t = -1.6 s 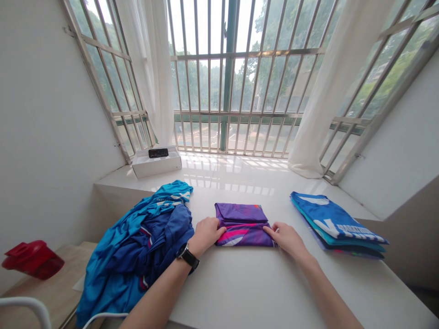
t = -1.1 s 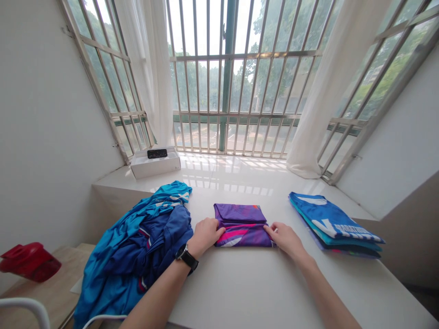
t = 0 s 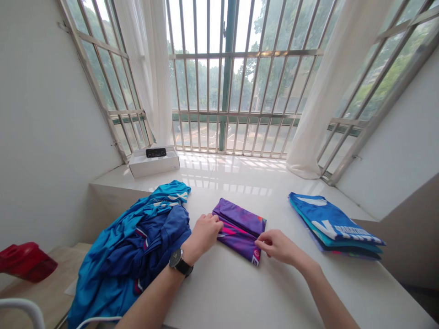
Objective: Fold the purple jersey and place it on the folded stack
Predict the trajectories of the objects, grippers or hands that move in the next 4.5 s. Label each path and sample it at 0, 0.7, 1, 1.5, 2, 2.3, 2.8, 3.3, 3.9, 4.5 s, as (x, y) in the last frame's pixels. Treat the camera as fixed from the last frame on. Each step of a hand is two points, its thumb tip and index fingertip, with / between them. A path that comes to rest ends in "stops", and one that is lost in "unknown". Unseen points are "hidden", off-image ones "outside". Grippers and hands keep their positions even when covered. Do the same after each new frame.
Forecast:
purple jersey with pink stripes: (238, 229) (244, 239) (242, 240) (241, 239) (241, 238) (240, 238) (230, 245) (233, 247) stops
left hand: (217, 229)/(220, 234) (234, 240)/(234, 226) (235, 242)/(234, 226) (229, 267)/(231, 250) (229, 250)/(231, 248) (234, 254)/(231, 253) (223, 244)/(220, 239) (219, 240)/(222, 239) (244, 231)/(243, 231) (243, 228)/(242, 232)
right hand: (257, 242)/(260, 252) (254, 226)/(252, 222) (248, 234)/(245, 222) (245, 239)/(241, 234) (244, 246)/(240, 238) (243, 247)/(240, 239) (238, 253)/(231, 249) (251, 238)/(252, 241) (249, 242)/(247, 238) (250, 243)/(248, 240)

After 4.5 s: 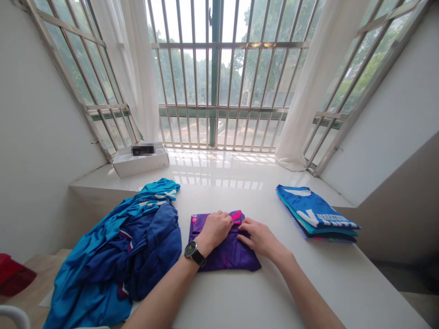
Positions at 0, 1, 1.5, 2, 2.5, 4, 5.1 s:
left hand: (232, 223)/(231, 226) (227, 216)/(229, 224) (224, 221)/(225, 212) (227, 225)/(225, 211) (233, 229)/(237, 222) (234, 233)/(236, 227) (235, 232)/(234, 229)
right hand: (239, 237)/(237, 234) (233, 224)/(233, 224) (236, 225)/(240, 234) (237, 231)/(242, 232) (238, 232)/(238, 234) (233, 231)/(236, 215) (232, 244)/(237, 216)

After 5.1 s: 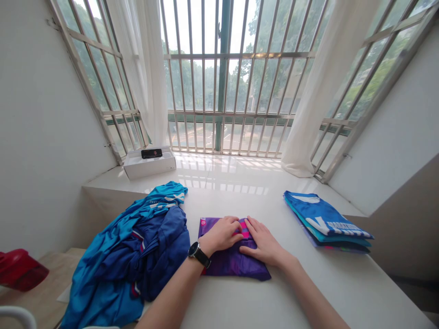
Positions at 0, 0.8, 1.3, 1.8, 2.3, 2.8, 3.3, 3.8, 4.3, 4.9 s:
purple jersey with pink stripes: (232, 249) (237, 243) stops
left hand: (243, 237)/(242, 233) (238, 235)/(238, 236) (229, 231)/(230, 235) (213, 225)/(213, 227) (212, 233)/(215, 224) (213, 230)/(214, 227) (209, 230)/(214, 228) (207, 232)/(213, 232) stops
right hand: (240, 248)/(244, 221) (237, 239)/(236, 224) (239, 239)/(238, 223) (239, 238)/(238, 222) (246, 231)/(241, 223) (258, 232)/(258, 235) (251, 242)/(249, 241) (261, 233)/(260, 234) (259, 232)/(255, 238) (260, 235)/(258, 240)

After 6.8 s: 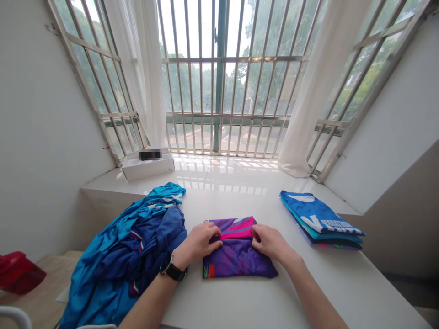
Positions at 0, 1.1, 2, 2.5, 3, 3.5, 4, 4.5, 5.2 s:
left hand: (221, 242)/(221, 238) (221, 244)/(220, 239) (220, 239)/(217, 240) (236, 232)/(237, 221) (236, 232)/(234, 218) (236, 232)/(229, 216) (237, 232)/(237, 219) stops
right hand: (257, 239)/(257, 241) (251, 232)/(255, 241) (227, 240)/(232, 223) (240, 233)/(240, 218) (242, 230)/(250, 217) (242, 230)/(253, 218) (239, 231)/(240, 216) (238, 232)/(244, 217) (238, 232)/(244, 217)

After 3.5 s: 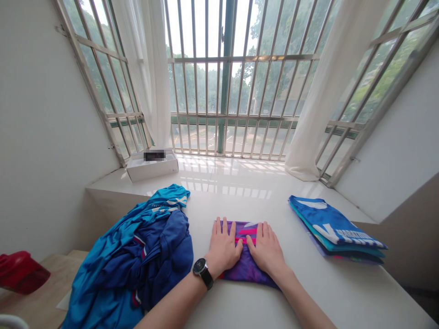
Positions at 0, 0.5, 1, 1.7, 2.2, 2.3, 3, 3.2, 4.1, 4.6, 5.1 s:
purple jersey with pink stripes: (244, 252) (244, 251) (244, 252) (244, 251) (243, 254) (244, 258) (254, 292) (257, 300) outside outside (263, 292)
left hand: (243, 240)/(235, 222) (244, 240)/(243, 225) (244, 241)/(242, 225) (244, 240)/(243, 224) (243, 245)/(243, 229) (244, 249)/(244, 233) outside/(281, 317) outside/(281, 316) outside outside (245, 257)/(247, 259)
right hand: (249, 237)/(261, 225) (246, 238)/(247, 222) (245, 239)/(251, 223) (244, 239)/(251, 223) (245, 243)/(252, 226) (246, 246)/(253, 229) (283, 306)/(273, 280) outside/(279, 306) outside outside (301, 284)/(298, 292)

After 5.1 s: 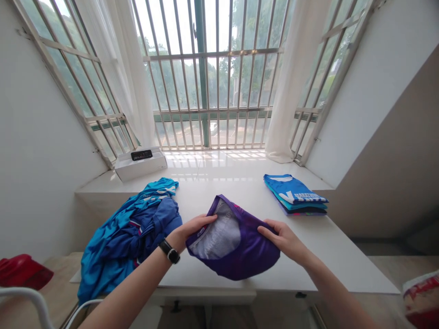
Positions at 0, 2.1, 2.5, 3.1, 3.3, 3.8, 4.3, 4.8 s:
purple jersey with pink stripes: (233, 239) (281, 195) (301, 181) (295, 189) (295, 188) (295, 187) (290, 190) (290, 190)
left hand: (219, 217)/(223, 221) (264, 174)/(265, 175) unknown
right hand: (258, 228)/(259, 236) (303, 195)/(299, 188) (318, 182)/(317, 177) (312, 194)/(309, 187) (309, 194)/(306, 187) (318, 182)/(321, 177) (300, 187)/(306, 187) (284, 189)/(301, 189)

